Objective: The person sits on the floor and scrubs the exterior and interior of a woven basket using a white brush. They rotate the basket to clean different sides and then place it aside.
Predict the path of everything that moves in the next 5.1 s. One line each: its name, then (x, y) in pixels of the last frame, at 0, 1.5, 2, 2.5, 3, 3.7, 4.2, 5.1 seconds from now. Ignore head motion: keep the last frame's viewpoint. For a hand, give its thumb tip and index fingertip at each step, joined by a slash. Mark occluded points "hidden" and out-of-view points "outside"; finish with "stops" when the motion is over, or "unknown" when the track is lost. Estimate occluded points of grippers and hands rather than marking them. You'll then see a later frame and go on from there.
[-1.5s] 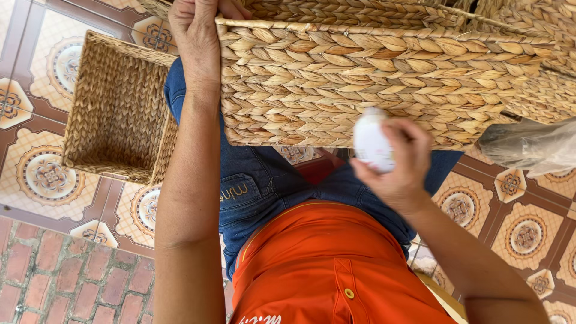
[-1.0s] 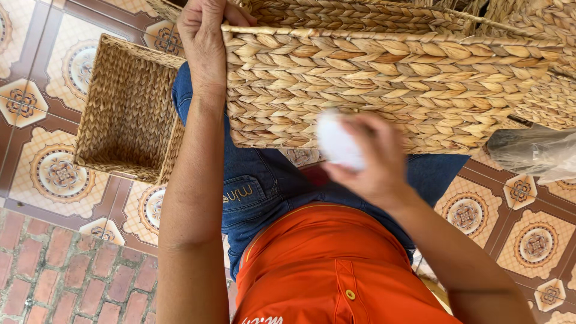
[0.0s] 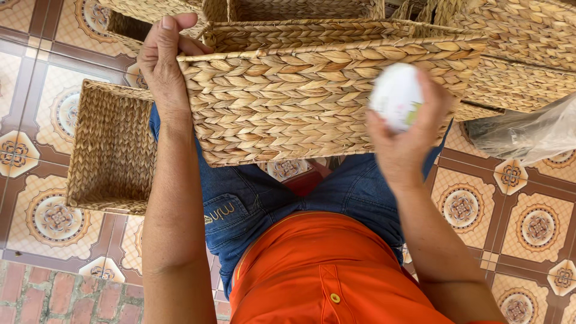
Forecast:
rectangular woven basket with handle cutouts: (324, 92) (334, 88) (332, 97) (331, 94) (324, 93) (275, 85) (288, 84) (309, 83)
white scrub brush: (397, 96) (349, 129) (347, 152) (262, 151) (414, 128) (430, 132) (420, 133) (367, 105)
left hand: (165, 25)/(190, 22) (164, 29)/(189, 43) (175, 35)/(199, 52) (171, 28)/(196, 29) (259, 3)/outside (455, 9)/(409, 3) unknown
right hand: (371, 110)/(421, 75) (332, 146)/(363, 110) (331, 170)/(354, 134) (255, 176)/(258, 134) (393, 143)/(439, 112) (460, 131)/(448, 109) (447, 134)/(436, 108) (359, 113)/(398, 75)

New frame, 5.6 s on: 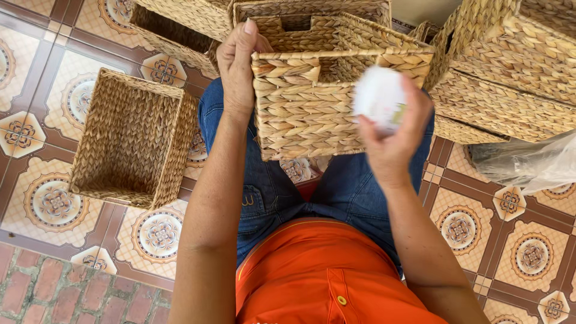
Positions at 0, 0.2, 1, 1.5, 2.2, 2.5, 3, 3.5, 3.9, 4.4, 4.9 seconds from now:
white scrub brush: (381, 100) (358, 100) (376, 100) (388, 107) (404, 92) (388, 75) (392, 85) (414, 110) (348, 133) (292, 145) (393, 139)
left hand: (249, 29)/(261, 56) (251, 29)/(265, 56) (247, 31)/(267, 54) (245, 29)/(267, 52) (238, 28)/(260, 51) (240, 25)/(261, 49) (238, 26)/(260, 49) (236, 28)/(260, 49) (239, 28)/(263, 49) (239, 30)/(262, 49) (241, 34)/(267, 50)
right hand: (356, 114)/(399, 80) (335, 116)/(381, 81) (354, 115)/(402, 84) (364, 122)/(411, 88) (380, 106)/(428, 72) (372, 94)/(424, 59) (369, 103)/(424, 71) (386, 122)/(436, 94) (333, 153)/(368, 120) (287, 164)/(306, 131) (367, 151)/(407, 124)

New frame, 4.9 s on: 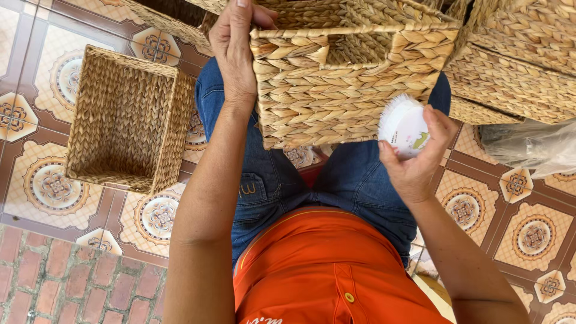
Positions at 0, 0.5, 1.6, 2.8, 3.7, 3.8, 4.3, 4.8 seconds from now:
white scrub brush: (405, 127) (293, 129) (332, 77) (373, 122) (402, 120) (371, 121) (413, 90) (332, 87)
left hand: (237, 4)/(267, 23) (234, 2)/(264, 22) (239, 1)/(266, 21) (237, 7)/(262, 21) stops
right hand: (375, 139)/(422, 110) (286, 153)/(306, 113) (308, 98)/(353, 57) (348, 140)/(389, 107) (374, 134)/(421, 105) (350, 132)/(393, 104) (383, 107)/(435, 72) (318, 109)/(361, 65)

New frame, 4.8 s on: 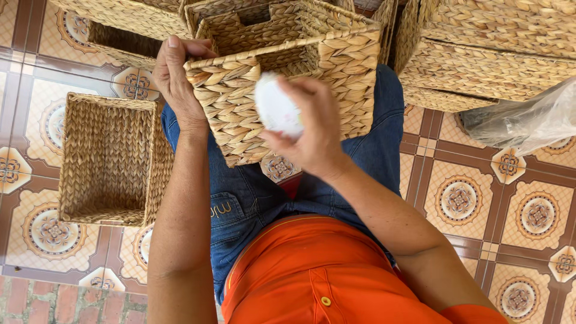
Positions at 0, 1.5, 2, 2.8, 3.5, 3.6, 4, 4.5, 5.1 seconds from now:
rectangular woven basket with handle cutouts: (286, 81) (290, 86) (285, 87) (292, 93) (271, 92) (256, 90) (276, 88) (318, 105) (297, 103)
white scrub brush: (279, 106) (244, 156) (364, 125) (374, 103) (387, 116) (390, 115) (430, 107) (457, 98) (412, 81)
left hand: (168, 41)/(202, 54) (171, 46)/(204, 55) (171, 48)/(203, 57) (184, 30)/(205, 45) (363, 19)/(324, 25) outside/(286, 21) (61, 8)/(96, 64) (146, 53)/(171, 82) (143, 59)/(162, 88)
right hand: (272, 127)/(298, 83) (244, 175)/(251, 142) (339, 140)/(375, 108) (352, 114)/(396, 81) (404, 114)/(410, 88) (406, 113)/(412, 89) (456, 110)/(450, 88) (486, 90)/(469, 71) (404, 90)/(440, 57)

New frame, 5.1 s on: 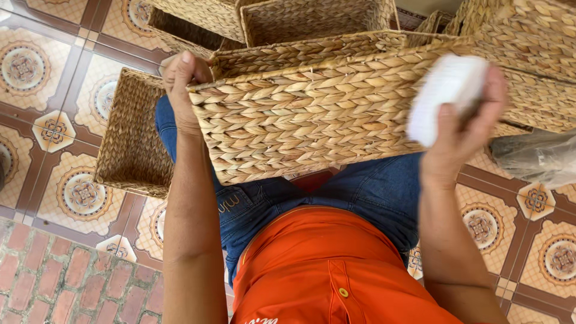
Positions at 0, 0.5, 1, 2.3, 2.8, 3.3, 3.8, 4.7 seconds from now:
white scrub brush: (445, 97) (331, 98) (318, 98) (318, 99) (299, 124) (356, 140) (221, 184) (321, 137)
left hand: (184, 54)/(199, 83) (178, 63)/(195, 89) (182, 57)/(199, 86) (216, 63)/(214, 86) (219, 58)/(221, 80) (218, 58)/(221, 78) (216, 62)/(223, 78) (202, 56)/(210, 73)
right hand: (436, 106)/(479, 75) (321, 124)/(348, 80) (300, 120)/(332, 78) (308, 124)/(334, 81) (287, 145)/(309, 105) (339, 156)/(368, 122) (227, 205)/(211, 171) (314, 155)/(340, 116)

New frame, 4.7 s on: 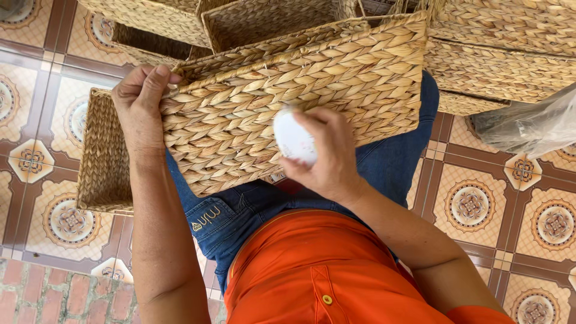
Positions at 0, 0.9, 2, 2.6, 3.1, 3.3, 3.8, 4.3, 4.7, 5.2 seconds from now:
rectangular woven basket with handle cutouts: (297, 103) (286, 109) (293, 106) (289, 105) (297, 106) (294, 108) (302, 110) (296, 109) (295, 107) (292, 106)
white scrub brush: (295, 136) (400, 56) (251, 99) (342, 83) (165, 164) (253, 143) (189, 197) (398, 126) (284, 153) (363, 122)
left hand: (162, 62)/(174, 79) (157, 63)/(166, 90) (128, 60)/(172, 87) (124, 63)/(169, 89) (127, 60)/(173, 86) (129, 67)/(173, 87) (138, 66)/(175, 86) (126, 67)/(163, 85) (134, 64)/(166, 85) (128, 66)/(163, 86)
right hand: (291, 154)/(311, 114) (374, 74)/(419, 30) (242, 122)/(258, 79) (321, 101)/(351, 56) (173, 188)/(160, 144) (246, 169)/(252, 127) (199, 219)/(181, 184) (366, 142)/(408, 109) (275, 173)/(292, 134) (344, 138)/(384, 105)

